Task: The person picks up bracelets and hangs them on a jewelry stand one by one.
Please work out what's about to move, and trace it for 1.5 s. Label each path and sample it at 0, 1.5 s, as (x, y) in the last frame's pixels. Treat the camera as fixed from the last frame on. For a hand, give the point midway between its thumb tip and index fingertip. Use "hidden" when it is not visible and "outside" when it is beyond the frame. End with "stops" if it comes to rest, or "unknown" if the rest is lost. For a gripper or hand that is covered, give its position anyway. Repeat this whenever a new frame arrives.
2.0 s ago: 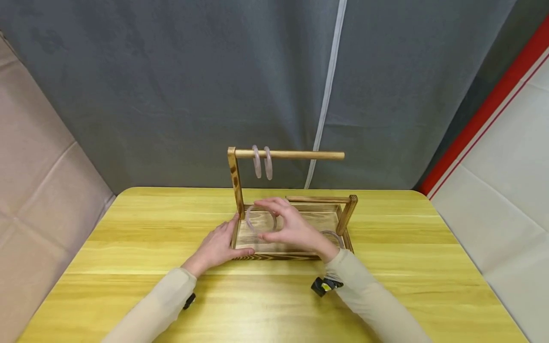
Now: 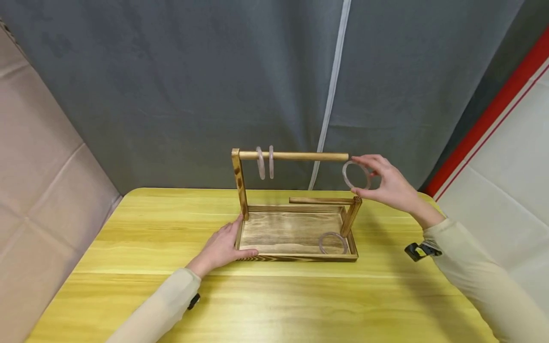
pale lilac bangle bracelet: (356, 175) (337, 162)
right hand: (354, 175) (337, 158)

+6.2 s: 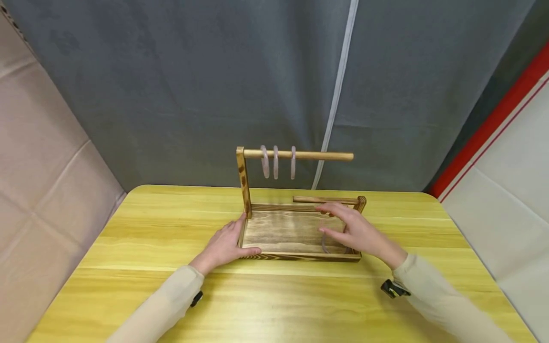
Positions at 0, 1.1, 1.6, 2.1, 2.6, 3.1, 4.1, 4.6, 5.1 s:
translucent pale lilac bangle bracelet: (333, 243) (332, 241) (319, 240) (293, 239) (283, 241) (283, 240) (278, 239) stops
right hand: (318, 220) (318, 254) (304, 255) (276, 252) (272, 244) (281, 241) (272, 241) stops

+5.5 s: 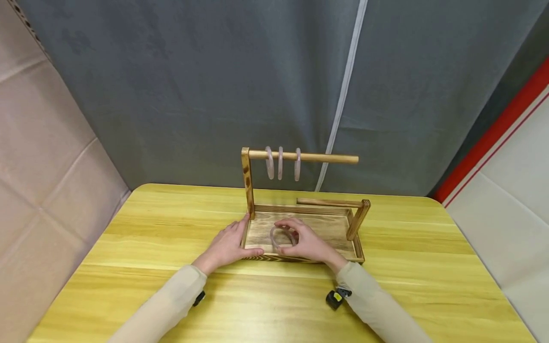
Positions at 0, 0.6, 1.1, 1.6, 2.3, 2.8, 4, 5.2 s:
translucent pale lilac bangle bracelet: (283, 237) (290, 233) (298, 226) (312, 211) (348, 188) (361, 173) (337, 167) (317, 166)
right hand: (276, 240) (285, 235) (292, 227) (308, 210) (347, 187) (362, 172) (338, 167) (318, 166)

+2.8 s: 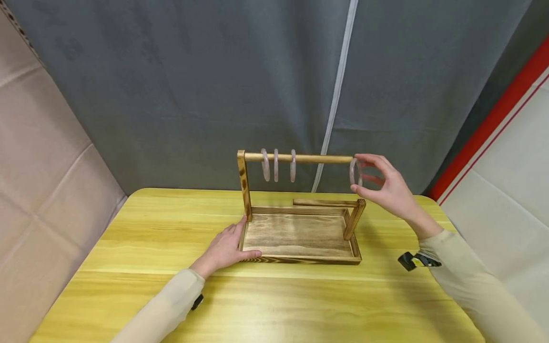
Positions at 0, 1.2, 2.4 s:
translucent pale lilac bangle bracelet: (355, 173) (332, 167) (312, 166)
right hand: (356, 172) (333, 167) (313, 167)

